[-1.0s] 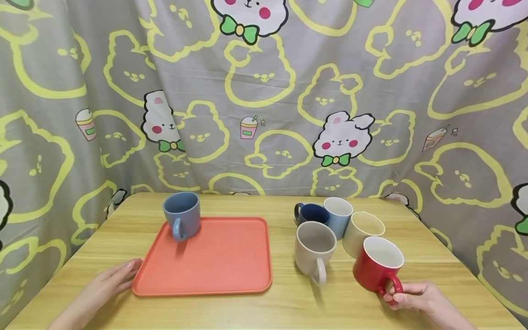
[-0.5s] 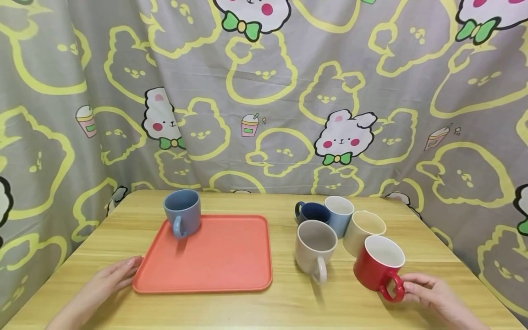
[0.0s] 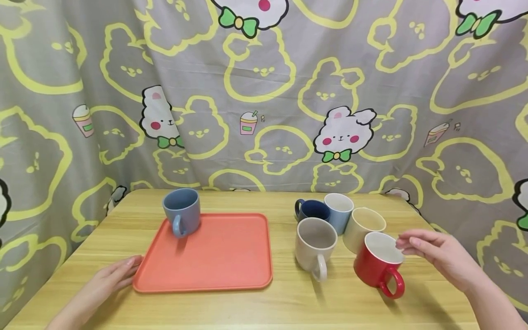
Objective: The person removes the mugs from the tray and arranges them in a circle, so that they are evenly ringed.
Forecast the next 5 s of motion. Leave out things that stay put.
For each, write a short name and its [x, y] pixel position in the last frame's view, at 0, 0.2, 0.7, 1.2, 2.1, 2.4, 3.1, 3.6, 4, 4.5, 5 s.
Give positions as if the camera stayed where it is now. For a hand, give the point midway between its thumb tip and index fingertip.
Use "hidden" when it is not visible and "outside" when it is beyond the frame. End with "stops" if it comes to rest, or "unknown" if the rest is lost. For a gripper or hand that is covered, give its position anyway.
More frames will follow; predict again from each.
gray-blue mug: [182, 211] [182, 211] [182, 211] [182, 211] [182, 211] [182, 211] [180, 218] [178, 226] [178, 232] [197, 233] [246, 217]
right hand: [409, 242] [391, 225] [309, 194] [236, 192] [182, 234] [176, 236] [176, 246] [174, 255] [179, 256] [201, 256] [257, 247]

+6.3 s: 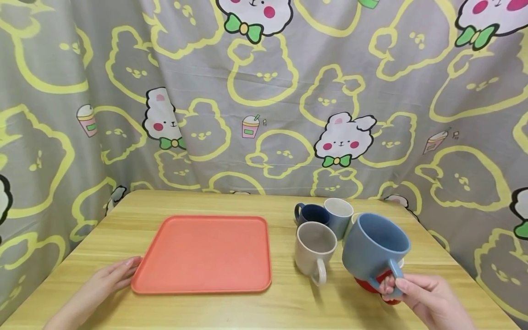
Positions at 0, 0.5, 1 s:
gray-blue mug: [374, 248] [360, 269] [354, 277]
right hand: [395, 285] [377, 305] [367, 312]

